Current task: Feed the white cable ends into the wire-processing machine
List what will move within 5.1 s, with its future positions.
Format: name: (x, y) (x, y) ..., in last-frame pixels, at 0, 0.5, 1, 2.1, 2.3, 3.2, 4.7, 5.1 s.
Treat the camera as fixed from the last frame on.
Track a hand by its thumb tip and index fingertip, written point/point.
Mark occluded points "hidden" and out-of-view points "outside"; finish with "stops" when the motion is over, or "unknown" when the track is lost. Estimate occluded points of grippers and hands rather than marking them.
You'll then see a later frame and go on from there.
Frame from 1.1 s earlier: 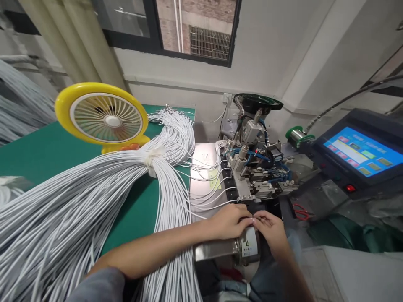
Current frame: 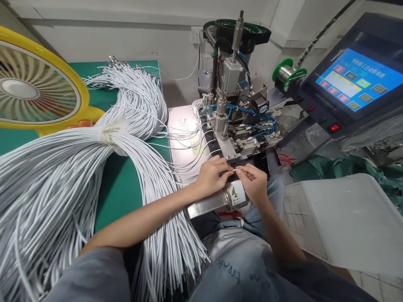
white cable: (234, 169) (234, 171) (234, 170) (234, 169) (234, 170) (233, 170) (219, 173) (212, 154)
white cable: hidden hidden hidden hidden hidden hidden (191, 213) (210, 199)
left hand: (231, 170)/(232, 173) (230, 172)/(229, 176) (229, 174)/(231, 176) (227, 174)/(232, 173) (227, 174)/(232, 173) (226, 175)/(232, 172) (214, 171)/(219, 173) (248, 185)/(242, 190)
right hand: (238, 170)/(234, 171) (238, 172)/(236, 179) (240, 170)/(236, 174) (237, 169)/(237, 172) (237, 169)/(236, 172) (236, 168)/(236, 171) (189, 209)/(194, 215) unknown

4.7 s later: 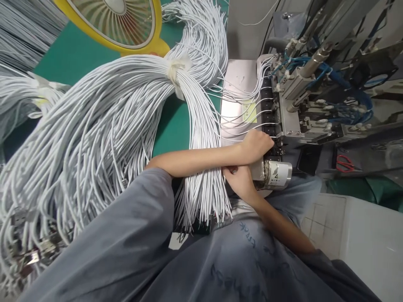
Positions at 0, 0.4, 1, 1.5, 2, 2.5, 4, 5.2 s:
white cable: (268, 143) (266, 107) stops
white cable: (225, 169) (251, 164) (303, 153) (300, 152) (296, 153) (286, 148) (278, 148) (266, 119)
left hand: (261, 140)/(263, 145) (307, 164)/(291, 169) (304, 156)/(300, 161) (292, 150)/(295, 158) (282, 152)/(284, 156) (273, 148)/(275, 150) (266, 147)/(263, 152) (290, 158)/(278, 159)

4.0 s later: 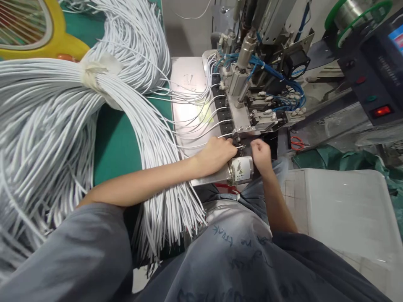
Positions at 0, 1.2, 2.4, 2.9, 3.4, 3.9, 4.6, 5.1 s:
white cable: (237, 148) (221, 117) stops
white cable: hidden (218, 185) (243, 156) (244, 143) (248, 142) (245, 144) (240, 145) (241, 145)
left hand: (226, 148)/(225, 154) (247, 156)/(238, 158) (239, 157)/(233, 162) (241, 142)/(241, 146) (242, 144)/(245, 148) (235, 144)/(239, 147) (229, 148)/(235, 148) (232, 150)/(238, 148)
right hand: (252, 141)/(252, 148) (257, 150)/(255, 150) (245, 157)/(244, 150) (248, 141)/(246, 141) (248, 144)/(245, 147) (249, 144)/(247, 154) (246, 145)/(245, 147) (245, 145)/(245, 148)

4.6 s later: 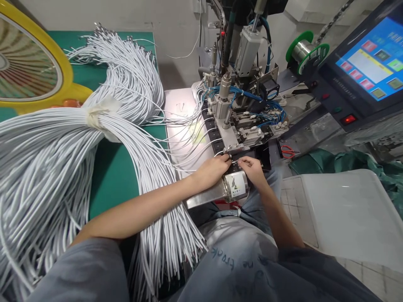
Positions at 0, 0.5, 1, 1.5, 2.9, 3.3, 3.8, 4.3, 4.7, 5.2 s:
white cable: (233, 162) (234, 162) (234, 162) (234, 161) (213, 145) (213, 142) stops
white cable: hidden hidden hidden hidden (193, 220) (201, 208) (236, 167) (240, 164) stops
left hand: (223, 166)/(228, 165) (226, 167)/(231, 165) (226, 167)/(231, 166) (226, 168)/(230, 166) (212, 162)/(214, 161) (227, 168)/(221, 172) (229, 170)/(226, 174) (236, 166)/(239, 167) stops
right hand: (238, 161)/(238, 163) (237, 162)/(238, 164) (236, 160)/(237, 163) (236, 159)/(237, 161) (192, 222)/(195, 230) (208, 209)/(206, 214) (237, 168)/(238, 166) (241, 164)/(239, 165) (242, 164)/(239, 167) (241, 162)/(236, 165)

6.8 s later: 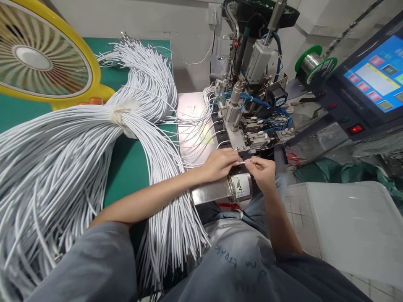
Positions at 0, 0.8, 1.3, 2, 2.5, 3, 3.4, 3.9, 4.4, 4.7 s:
white cable: (243, 162) (243, 163) (242, 162) (241, 164) (240, 164) (240, 164) (239, 164) (232, 166) (216, 157) (216, 157)
left hand: (240, 161)/(241, 166) (238, 161)/(239, 164) (240, 162)/(239, 165) (236, 166)/(238, 167) (229, 166)/(239, 164) (230, 167)/(238, 165) (231, 167)/(237, 165) (225, 168)/(224, 172) (204, 129)/(206, 122) (204, 119)/(201, 104)
right hand: (245, 162)/(243, 167) (245, 164)/(242, 166) (245, 162)/(241, 167) (246, 164)/(243, 168) (244, 163)/(244, 165) (242, 162)/(243, 165) (241, 160)/(244, 166) (253, 159)/(254, 168) (234, 182)/(230, 184) (233, 182)/(229, 185)

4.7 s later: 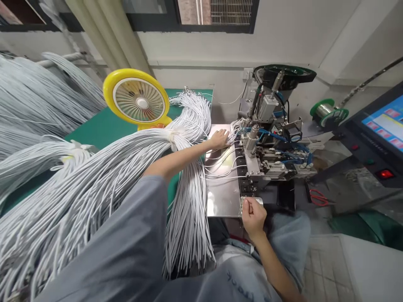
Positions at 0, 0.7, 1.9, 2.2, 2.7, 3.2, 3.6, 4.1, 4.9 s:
small bunch of white cables: (230, 134) (227, 126) (216, 112) (220, 110) (219, 117) (217, 125) (216, 131) (211, 131) (210, 127)
left hand: (229, 143)/(229, 132) (229, 130)/(226, 125) (216, 113)/(217, 115) (220, 110)/(220, 113) unknown

